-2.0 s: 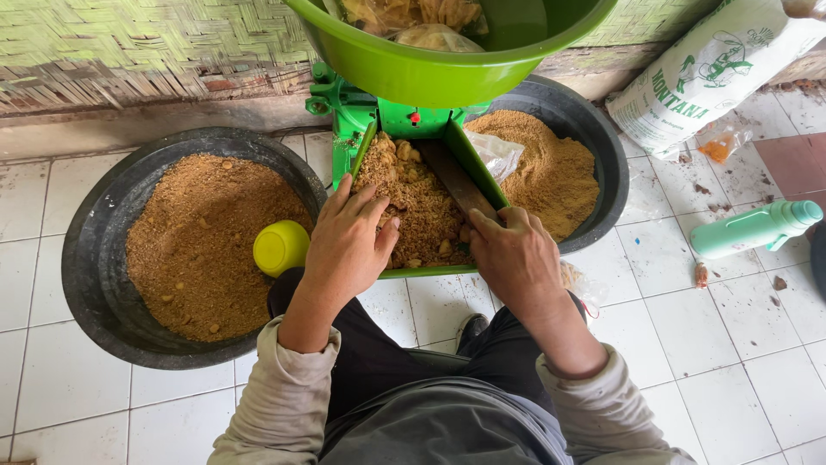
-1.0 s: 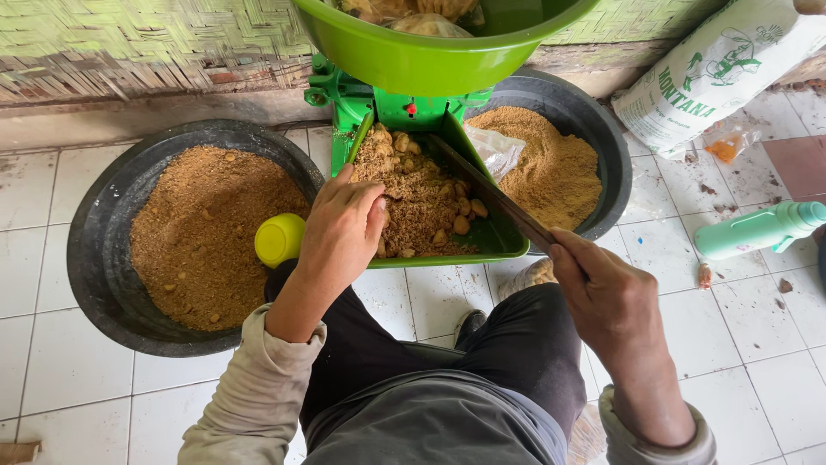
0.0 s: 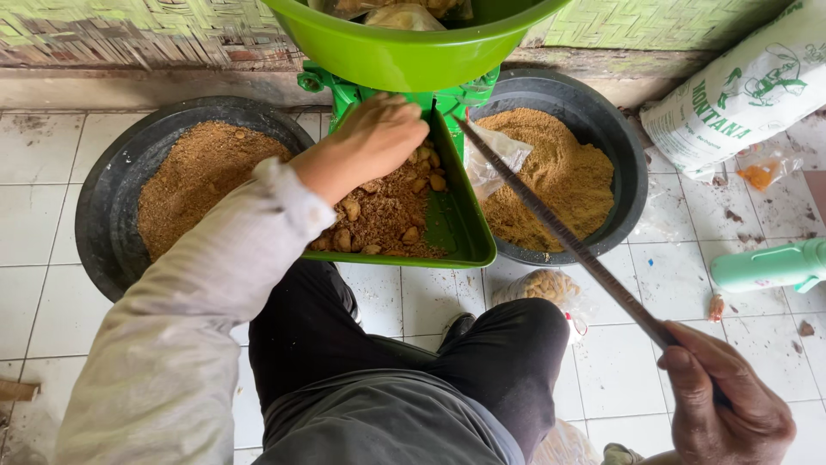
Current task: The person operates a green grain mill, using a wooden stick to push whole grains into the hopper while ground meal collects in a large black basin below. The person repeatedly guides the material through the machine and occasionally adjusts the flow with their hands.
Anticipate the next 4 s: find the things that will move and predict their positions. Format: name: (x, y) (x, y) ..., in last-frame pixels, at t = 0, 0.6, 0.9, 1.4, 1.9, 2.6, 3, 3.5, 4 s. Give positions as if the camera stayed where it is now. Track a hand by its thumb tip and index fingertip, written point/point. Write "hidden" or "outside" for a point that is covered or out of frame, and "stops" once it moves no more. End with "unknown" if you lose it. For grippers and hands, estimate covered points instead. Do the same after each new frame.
flat wooden stick: (574, 245) (544, 234) (548, 251) (470, 211) (448, 197) (435, 180) (440, 187) stops
left hand: (398, 136)/(392, 141) (414, 169)/(412, 168) (423, 242)/(413, 236) (364, 206)/(366, 185) (369, 203)/(367, 179) (370, 205)/(366, 177) (369, 208)/(368, 177) (369, 207)/(370, 176) (363, 204)/(365, 175)
right hand: (670, 352)/(674, 341) (634, 326)/(637, 311) (640, 341)/(637, 335) (500, 267)/(513, 247) (483, 266)/(494, 253) (456, 231)/(464, 226) (472, 250)/(481, 246) (454, 248)/(463, 235) (456, 247)/(462, 236)

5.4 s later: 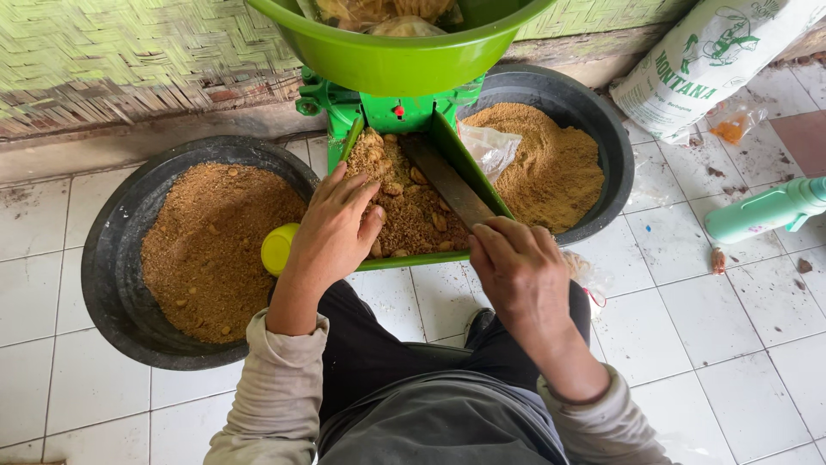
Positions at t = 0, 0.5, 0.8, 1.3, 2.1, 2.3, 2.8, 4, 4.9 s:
flat wooden stick: (452, 189) (444, 180) (441, 178) (441, 179) (493, 207) (506, 211) (446, 179) (471, 197) (438, 174)
right hand: (474, 239)/(481, 226) (457, 228)/(463, 213) (451, 226)/(456, 210) (456, 228)/(458, 212) (537, 264)/(535, 244) (557, 257)/(557, 236) (471, 234)/(469, 216) (507, 257)/(506, 235) (456, 226)/(453, 205)

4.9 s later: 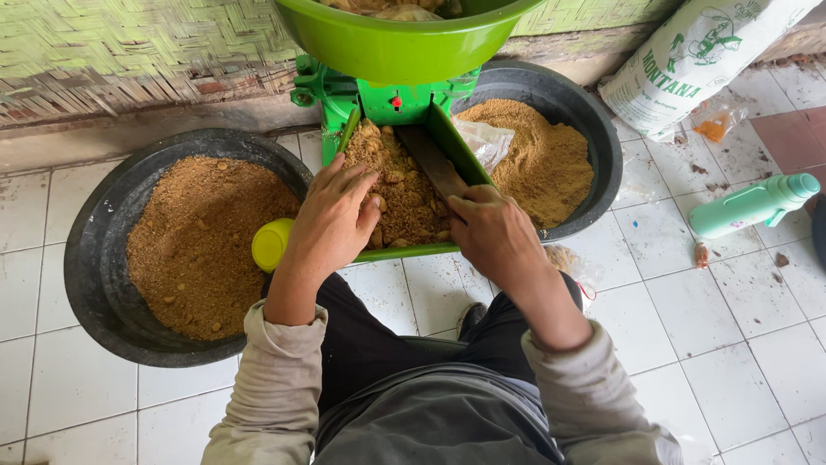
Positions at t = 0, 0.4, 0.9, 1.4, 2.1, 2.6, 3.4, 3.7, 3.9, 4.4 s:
flat wooden stick: (435, 167) (434, 163) (510, 191) (485, 197) (453, 174) (436, 163) (494, 181) (502, 186) (501, 187) (483, 195)
right hand: (453, 219)/(450, 198) (449, 209)/(445, 191) (572, 244)/(573, 219) (538, 257)/(540, 235) (482, 234)/(482, 212) (450, 212)/(452, 191) (560, 228)/(570, 217) (564, 221)/(575, 213) (565, 223)/(577, 215) (536, 243)/(548, 235)

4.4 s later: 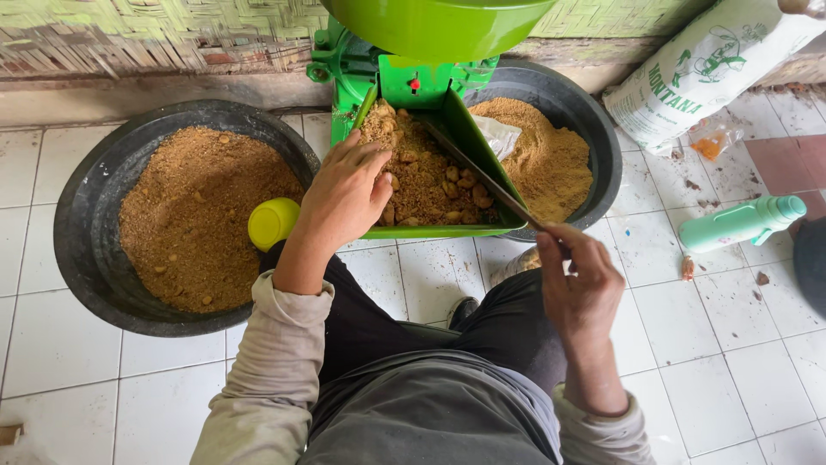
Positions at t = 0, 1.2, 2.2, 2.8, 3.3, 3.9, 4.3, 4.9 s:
flat wooden stick: (490, 185) (480, 171) (472, 174) (471, 173) (543, 196) (519, 193) (506, 176) (481, 160)
left hand: (386, 176)/(385, 152) (388, 149)/(384, 141) (388, 156)/(380, 143) (390, 155)/(382, 146) (392, 163)/(386, 152) (392, 168)/(387, 156) (389, 168)/(385, 155) (385, 170)/(383, 155)
right hand: (539, 235)/(551, 228) (506, 230)/(521, 222) (497, 242)/(514, 232) (502, 239)/(517, 228) (617, 230)/(631, 234) (574, 228)/(589, 222) (552, 223)/(566, 221) (526, 198)/(538, 193)

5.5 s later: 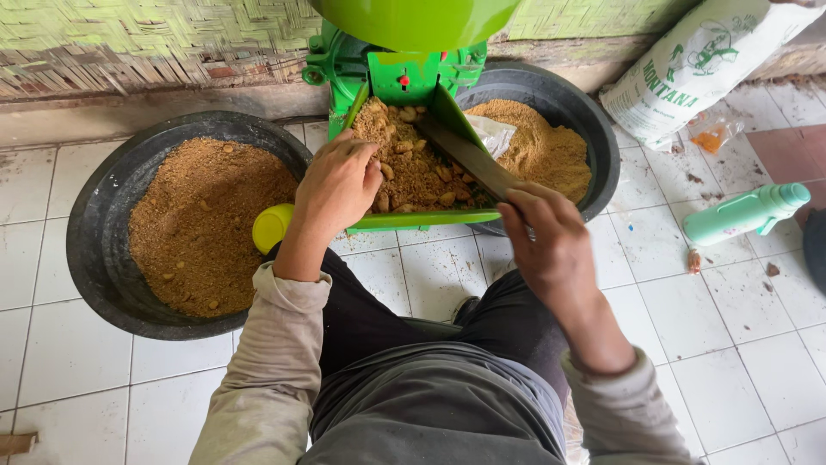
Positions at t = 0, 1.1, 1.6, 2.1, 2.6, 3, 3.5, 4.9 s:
flat wooden stick: (470, 159) (447, 147) (443, 146) (442, 145) (536, 185) (504, 184) (470, 163) (440, 144)
right hand: (502, 207)/(514, 192) (466, 195)/(472, 175) (456, 194)/(461, 171) (461, 185)/(464, 164) (612, 247)/(615, 222) (553, 226)/(556, 205) (506, 217)/(508, 196) (457, 194)/(459, 178)

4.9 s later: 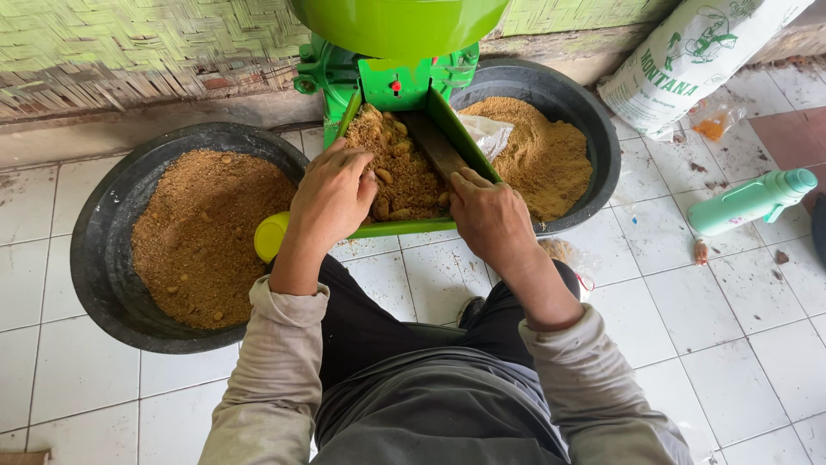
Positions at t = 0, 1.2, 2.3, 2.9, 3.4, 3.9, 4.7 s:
flat wooden stick: (436, 147) (521, 183) (517, 181) (558, 224) (496, 168) (450, 133) (486, 157)
left hand: (368, 174)/(366, 153) (422, 221)/(430, 216) (447, 249)/(430, 159) (445, 269)/(437, 187) (389, 281)/(389, 243) (347, 319)/(347, 287) (345, 310)/(347, 286)
right hand: (455, 197)/(457, 181) (578, 213)/(578, 194) (599, 256)/(623, 245) (589, 224)/(592, 231) (533, 154)/(523, 163) (432, 116)/(421, 110) (516, 143)/(506, 153)

